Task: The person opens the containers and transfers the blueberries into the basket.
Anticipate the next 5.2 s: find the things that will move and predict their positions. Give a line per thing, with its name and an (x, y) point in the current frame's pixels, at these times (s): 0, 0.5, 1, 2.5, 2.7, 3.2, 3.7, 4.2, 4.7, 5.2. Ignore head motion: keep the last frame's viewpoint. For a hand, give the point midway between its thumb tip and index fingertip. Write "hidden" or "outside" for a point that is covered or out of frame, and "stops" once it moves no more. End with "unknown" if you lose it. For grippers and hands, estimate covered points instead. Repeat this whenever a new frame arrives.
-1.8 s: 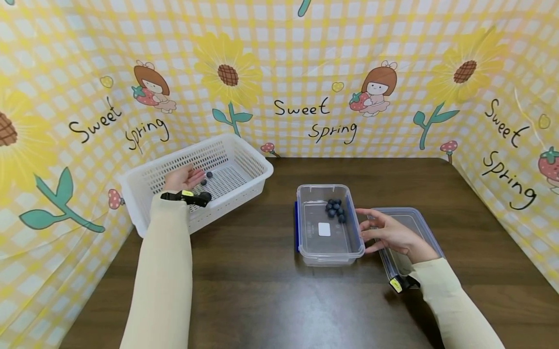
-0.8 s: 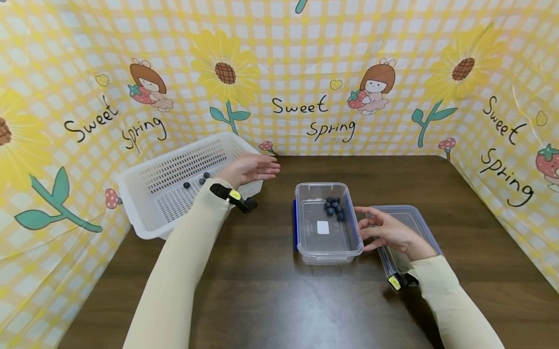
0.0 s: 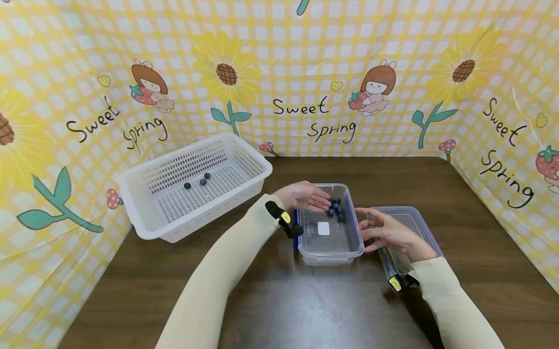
blueberry: (341, 218) (341, 218) hidden hidden (349, 247) (335, 219) (314, 189) (288, 169) (260, 148) (205, 146)
left hand: (318, 196) (327, 210) (336, 220) (341, 249) (340, 243) (327, 215) (304, 187) (279, 167) (250, 148) (199, 145)

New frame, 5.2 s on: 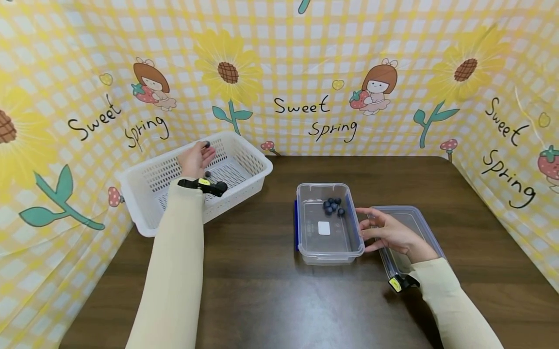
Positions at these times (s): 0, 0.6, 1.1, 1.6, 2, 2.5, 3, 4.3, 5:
blueberry: (206, 144) (201, 176) stops
blueberry: (328, 211) (328, 211) (328, 211) (328, 211) (328, 211) (328, 211) (332, 209) (337, 218) (329, 188)
left hand: (200, 143) (180, 160) (224, 140) (279, 152) (310, 178) (327, 202) (330, 205) (330, 217) (319, 187)

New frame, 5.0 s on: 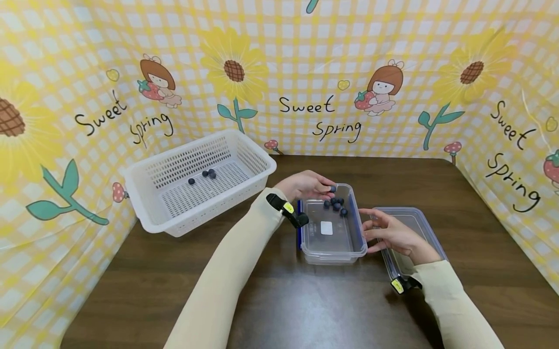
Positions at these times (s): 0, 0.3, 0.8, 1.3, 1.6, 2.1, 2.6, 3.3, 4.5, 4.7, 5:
blueberry: (333, 188) (317, 172) (284, 152) (240, 147) (205, 154) (185, 162) (198, 175) stops
left hand: (323, 187) (307, 171) (275, 152) (230, 146) (197, 151) (174, 162) (189, 154) (266, 149) (333, 208) (334, 210) (339, 215)

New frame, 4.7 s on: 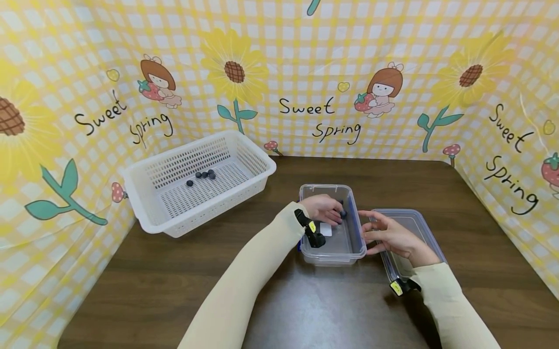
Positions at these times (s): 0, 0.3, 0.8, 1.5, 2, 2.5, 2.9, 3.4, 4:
blueberry: (342, 213) (346, 218) (345, 210) (325, 173) (283, 150) (233, 151) (206, 161) (211, 172) (211, 172)
left hand: (333, 211) (338, 217) (339, 210) (316, 172) (274, 151) (226, 149) (201, 160) (186, 162) (244, 138)

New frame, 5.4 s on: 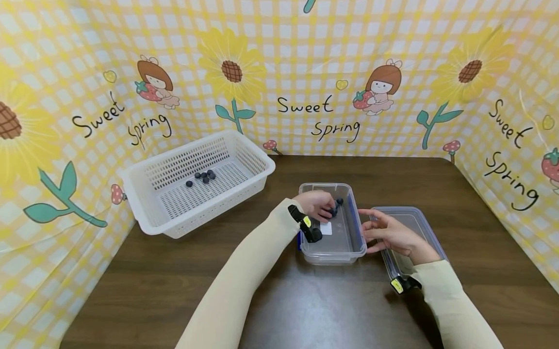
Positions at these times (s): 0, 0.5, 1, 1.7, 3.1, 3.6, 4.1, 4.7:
blueberry: (333, 212) (344, 217) (347, 217) (327, 184) (203, 154) (182, 157) (180, 169) (178, 184)
left hand: (325, 206) (336, 214) (339, 215) (318, 184) (197, 154) (173, 158) unknown

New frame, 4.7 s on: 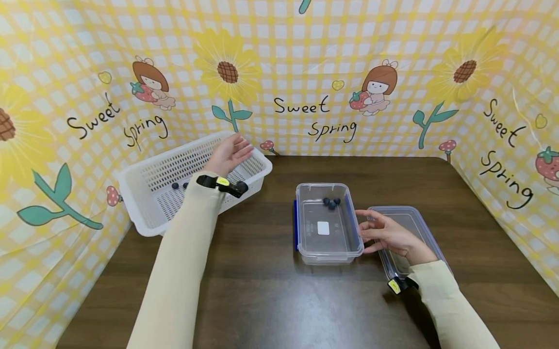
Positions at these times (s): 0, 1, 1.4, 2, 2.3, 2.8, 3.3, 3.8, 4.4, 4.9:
blueberry: (332, 206) (332, 206) (334, 207) (343, 215) (343, 213) (335, 192) (313, 174) (269, 150) (205, 155) (182, 169)
left hand: (234, 137) (320, 191) (327, 202) (336, 215) (336, 213) (327, 193) (305, 174) (261, 151) (198, 154) (177, 164)

